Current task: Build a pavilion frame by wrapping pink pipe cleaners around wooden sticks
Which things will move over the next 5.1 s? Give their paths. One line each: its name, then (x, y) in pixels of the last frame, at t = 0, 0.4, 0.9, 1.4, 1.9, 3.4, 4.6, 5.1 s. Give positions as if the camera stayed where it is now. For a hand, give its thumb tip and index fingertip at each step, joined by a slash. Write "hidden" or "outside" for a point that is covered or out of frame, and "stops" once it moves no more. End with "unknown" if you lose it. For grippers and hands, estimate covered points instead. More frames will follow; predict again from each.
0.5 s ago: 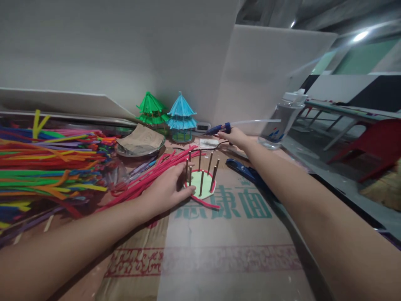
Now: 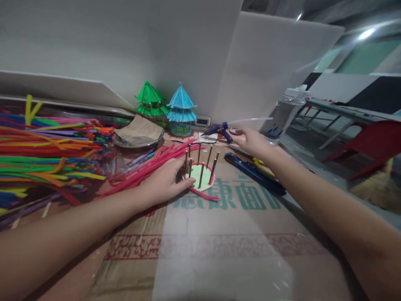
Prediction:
left hand: (194, 178)/(192, 169) (199, 184)/(196, 170) (199, 190)/(195, 172) (199, 187)/(198, 170) (199, 186)/(203, 166) (196, 187)/(194, 190) (198, 186)/(196, 186) (199, 187)/(197, 187)
right hand: (231, 139)/(232, 135) (218, 199)/(222, 193) (215, 190)/(218, 194) (215, 186)/(219, 188) stops

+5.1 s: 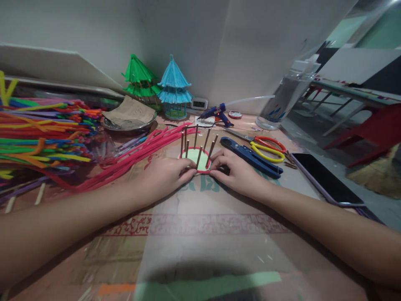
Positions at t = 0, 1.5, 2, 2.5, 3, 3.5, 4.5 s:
green pavilion base with wooden sticks and pink rim: (197, 158) (197, 158) (196, 157) (196, 161) (196, 159) (185, 149) (190, 141)
scissors with yellow and orange handles: (259, 145) (259, 145) (256, 142) (260, 138) (270, 119) (275, 128) (235, 158)
left hand: (193, 171)/(192, 172) (182, 158)/(176, 162) (195, 170)/(189, 129) (186, 153)/(188, 154) (184, 156)/(184, 157) (183, 138)/(181, 129) (187, 147)/(187, 128)
right hand: (210, 171)/(212, 174) (219, 165)/(220, 165) (256, 143)/(252, 137) (254, 140)/(258, 129) (244, 130)/(252, 121) (259, 142)/(249, 123) (226, 167)/(231, 143)

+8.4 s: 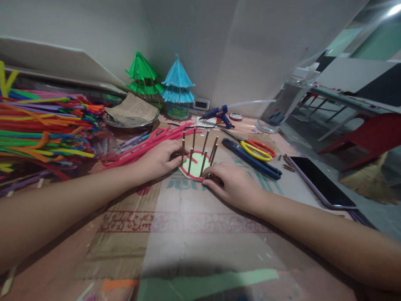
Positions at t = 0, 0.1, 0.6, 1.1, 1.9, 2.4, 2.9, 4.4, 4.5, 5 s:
left hand: (186, 157)/(189, 155) (187, 157)/(190, 156) (190, 180)/(188, 179) (194, 176)/(185, 179) (191, 182)/(190, 182) (193, 181)/(192, 180) (196, 173)/(192, 173) (194, 172)/(195, 172) stops
right hand: (204, 181)/(203, 179) (205, 178)/(203, 180) (206, 179)/(204, 180) (206, 178)/(202, 174) (204, 176)/(199, 178) (206, 175)/(199, 176) (208, 175)/(202, 172) (209, 177)/(201, 174) (209, 177)/(200, 174) (210, 172)/(200, 173)

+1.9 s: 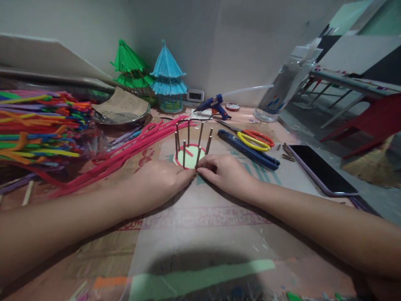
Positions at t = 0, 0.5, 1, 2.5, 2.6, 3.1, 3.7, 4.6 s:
left hand: (185, 176)/(186, 176) (187, 176)/(186, 175) (190, 168)/(187, 168) (189, 167)/(190, 167) (190, 166)/(191, 167) (191, 167)/(191, 168) (190, 167)/(192, 167) (184, 167)/(186, 164)
right hand: (199, 170)/(195, 172) (202, 169)/(195, 170) (204, 169)/(198, 166) (204, 170)/(196, 168) (205, 170)/(196, 168) (205, 166)/(195, 167) (207, 170)/(195, 166) (208, 168)/(197, 164)

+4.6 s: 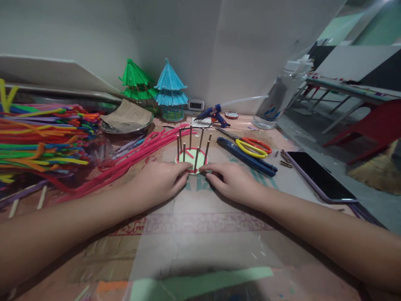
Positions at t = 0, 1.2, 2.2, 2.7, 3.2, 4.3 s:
right hand: (207, 174)/(197, 171) (207, 174)/(196, 171) (206, 174)/(192, 171) (205, 174)/(194, 174) (197, 163)/(190, 146) (194, 159)/(189, 155)

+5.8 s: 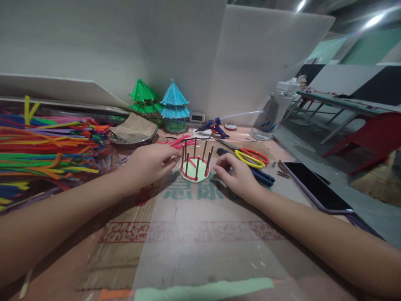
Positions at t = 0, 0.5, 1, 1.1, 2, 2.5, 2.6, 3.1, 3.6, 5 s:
short pink pipe cleaner offcut: (192, 164) (192, 164) hidden hidden hidden (177, 135) (168, 142) (168, 174) stops
left hand: (176, 159)/(178, 160) (178, 158)/(191, 141) unknown
right hand: (214, 167)/(216, 169) (209, 171)/(206, 167) (209, 172)/(206, 169) (209, 172)/(206, 169) (208, 171)/(208, 173) (210, 171)/(208, 171) (211, 170)/(209, 169) (223, 164)/(214, 153) (216, 170)/(205, 158) (218, 169)/(204, 155)

